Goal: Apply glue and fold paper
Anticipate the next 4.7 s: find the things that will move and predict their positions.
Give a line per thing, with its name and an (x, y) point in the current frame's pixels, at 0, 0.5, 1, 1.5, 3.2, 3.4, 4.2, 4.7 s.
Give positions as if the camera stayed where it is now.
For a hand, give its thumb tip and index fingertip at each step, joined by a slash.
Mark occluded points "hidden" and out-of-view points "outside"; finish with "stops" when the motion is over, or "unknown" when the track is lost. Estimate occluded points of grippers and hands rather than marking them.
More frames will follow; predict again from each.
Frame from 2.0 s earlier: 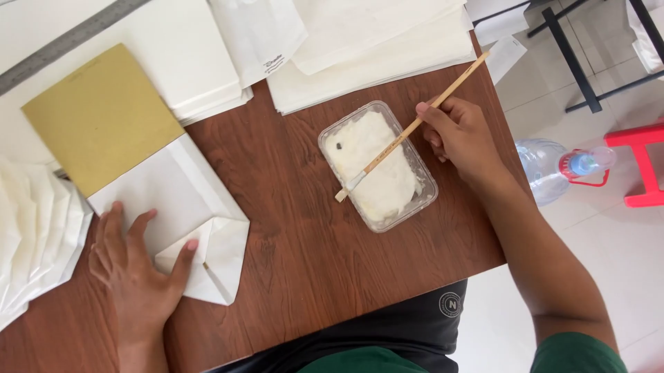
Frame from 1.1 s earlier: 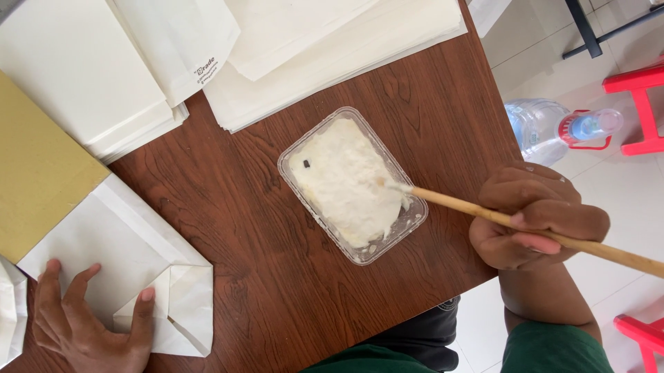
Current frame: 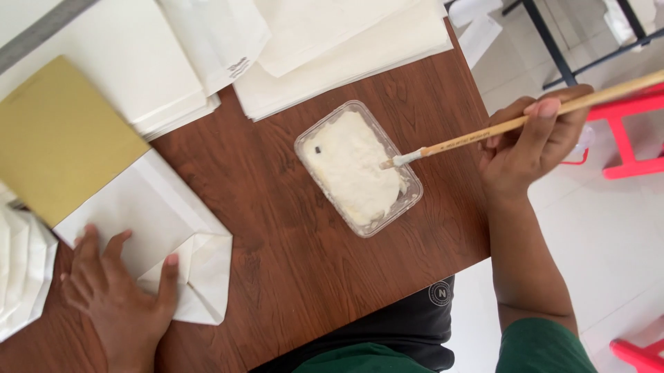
wooden glue brush: (519, 122) (413, 162) (230, 308) (249, 354) (258, 320) (325, 250) (458, 134) (442, 125)
folded white paper bag: (150, 233) (166, 247) (167, 243) (171, 249) stops
yellow cardboard template: (64, 143) (84, 165) (105, 168) (96, 169) stops
left hand: (176, 257)/(124, 235) (155, 276)/(128, 248) (185, 275)/(148, 197) (188, 271)/(150, 195) (187, 273)/(150, 195) (183, 270)/(149, 195) (169, 239)/(151, 209) (170, 239)/(151, 209)
right hand: (550, 102)/(536, 109) (478, 134)/(458, 133) (222, 320)/(229, 301) outside/(255, 340) (237, 333)/(257, 310) (363, 231)/(359, 269) (481, 114)/(459, 118) (448, 110)/(437, 124)

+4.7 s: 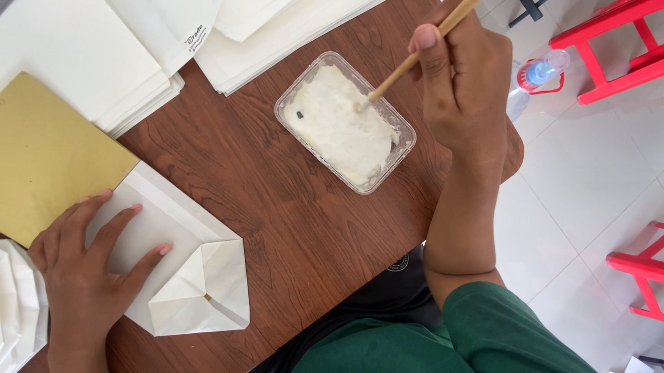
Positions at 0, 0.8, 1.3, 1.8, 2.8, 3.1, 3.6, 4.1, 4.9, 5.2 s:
wooden glue brush: (425, 47) (412, 72) (422, 73) (349, 206) (309, 302) (309, 304) (313, 297) (326, 295) (316, 299) (319, 299)
left hand: (164, 239)/(135, 211) (165, 243)/(135, 215) (174, 260)/(135, 218) (210, 280)/(142, 210) (222, 270)/(147, 200) stops
right hand: (431, 24)/(420, 49) (436, 34)/(423, 52) (439, 43)/(425, 57) (373, 164)/(379, 189) (309, 329)/(323, 294) (305, 329)/(320, 293) (297, 322)/(314, 291) (299, 324)/(328, 288) (297, 320)/(320, 293) (297, 327)/(320, 297)

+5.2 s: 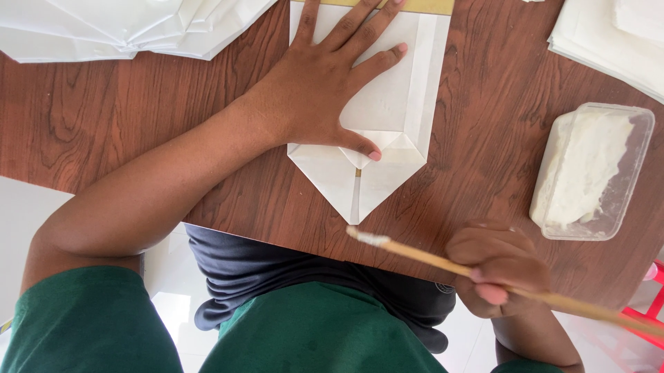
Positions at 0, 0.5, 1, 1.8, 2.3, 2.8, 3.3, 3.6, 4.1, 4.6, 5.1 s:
wooden glue brush: (503, 284) (597, 229) outside (627, 185) stops
folded white paper bag: (365, 109) (365, 109) (365, 109) (365, 109) (365, 109) (365, 109) (365, 109) (359, 127) (361, 114) stops
left hand: (381, 162)/(405, 44) (394, 140)/(417, 48) (384, 102)/(406, 55) (365, 152)/(390, 52) (359, 171)/(396, 55) (356, 170)/(393, 54) (327, 195)/(402, 82) (329, 192)/(397, 95) (329, 186)/(342, 140) (357, 190)/(345, 136) (351, 175)/(350, 137)
right hand: (484, 289)/(484, 277) (613, 230)/(657, 220) outside outside (383, 255)/(388, 255) (371, 242)/(363, 243) (358, 234)/(376, 220) (372, 223)/(372, 234) (369, 180)/(373, 184) (366, 170)/(371, 171) (361, 168)/(378, 167)

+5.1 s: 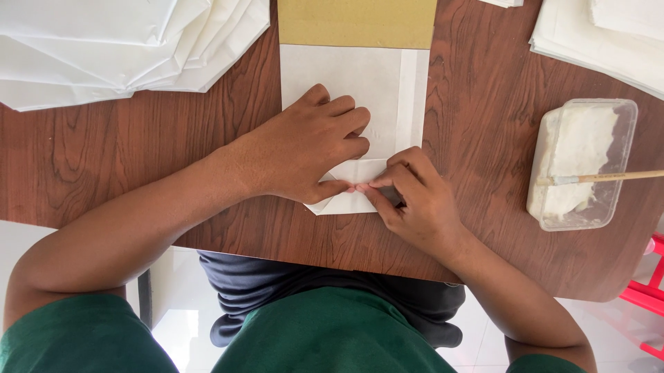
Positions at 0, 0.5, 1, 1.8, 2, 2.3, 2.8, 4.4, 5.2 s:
folded white paper bag: (354, 130) (354, 131) (352, 129) (350, 128) (350, 127) (346, 127) (343, 127) (388, 158) (263, 313)
yellow cardboard template: (357, 24) (357, 24) (357, 24) (357, 24) (357, 24) (357, 24) (357, 24) (411, 18) outside
left hand: (351, 192)/(346, 155) (350, 189)/(344, 155) (344, 193)/(340, 155) (336, 216)/(330, 185) (337, 219)/(330, 181) (334, 221)/(333, 182) (333, 218)/(351, 174) (315, 283)/(310, 275) outside
right hand: (360, 184)/(377, 183) (380, 210)/(384, 175) (354, 209)/(382, 156) (368, 203)/(381, 207) (363, 215)/(375, 205) (403, 167)/(411, 158) (410, 169)/(428, 149) (409, 249)/(390, 222) (356, 353)/(368, 354)

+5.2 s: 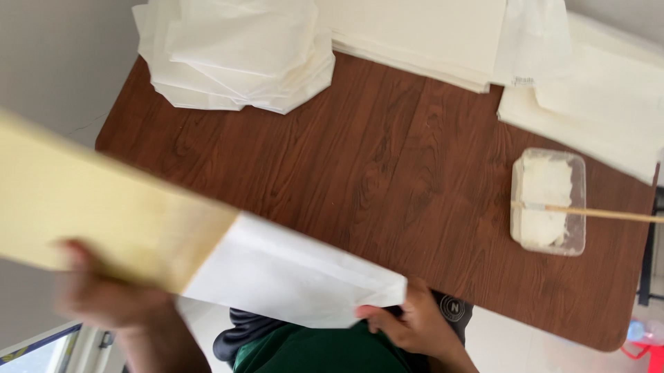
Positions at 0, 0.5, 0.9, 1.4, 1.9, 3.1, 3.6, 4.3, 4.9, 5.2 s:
folded white paper bag: (294, 275) (357, 98) (260, 30) (238, 16) stops
yellow cardboard template: (114, 218) (67, 227) (51, 221) (128, 208) (408, 199) (428, 213) (424, 218) (420, 226) (470, 262) outside
flat white paper sheet: (410, 29) (410, 29) (410, 29) (410, 29) (410, 29) (410, 29) outside outside outside (334, 181)
left hand: (79, 248)/(63, 218) (2, 268)/outside (41, 255)/outside (101, 234)/(78, 209) (283, 167)/(285, 156) (435, 54)/(436, 45) outside outside (184, 194)/(153, 225) (426, 302)/(402, 292)
right hand: (369, 303)/(378, 315) (390, 165)/(386, 182) (317, 35)/(324, 67) (327, 52)/(324, 93) (460, 226)/(455, 238) (479, 269)/(467, 267) (475, 271)/(464, 267) (479, 271)/(467, 268) (517, 279)/(508, 269) (596, 284)/(582, 280)

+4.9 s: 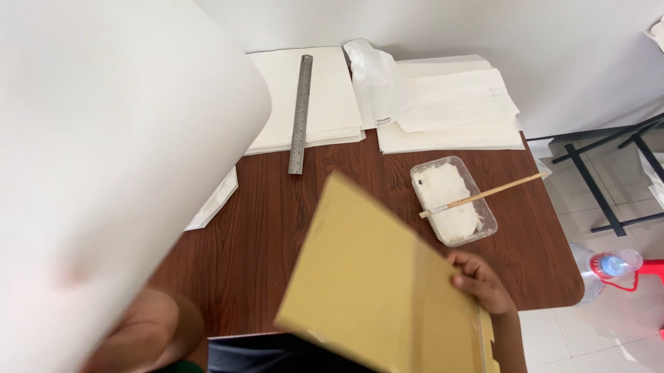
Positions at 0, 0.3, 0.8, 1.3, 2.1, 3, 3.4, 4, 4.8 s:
yellow cardboard template: (399, 285) (568, 203) (556, 272) (515, 271) (490, 282) (541, 271) (520, 211) (354, 188) (327, 193)
flat white paper sheet: (109, 155) (236, 277) (332, 267) (326, 268) (326, 268) (326, 268) (319, 260) (311, 264) (313, 253)
steel ruler: (301, 114) (301, 114) (301, 114) (301, 114) (305, 89) (252, 114) stops
left hand: (93, 357)/outside (335, 351)/(313, 352) (357, 343)/(351, 317) (323, 223)/(316, 193) (276, 133)/(281, 128) (312, 244)/(328, 210) (311, 253)/(297, 222) (299, 249)/(297, 221) (274, 229)/(286, 208)
right hand: (454, 278)/(447, 272) (505, 254)/(492, 257) (503, 252)/(496, 266) (494, 238)/(480, 253) (477, 232)/(464, 245) (499, 248)/(482, 266) (440, 241)/(451, 252) (400, 220)/(396, 215) (342, 276)/(349, 236)

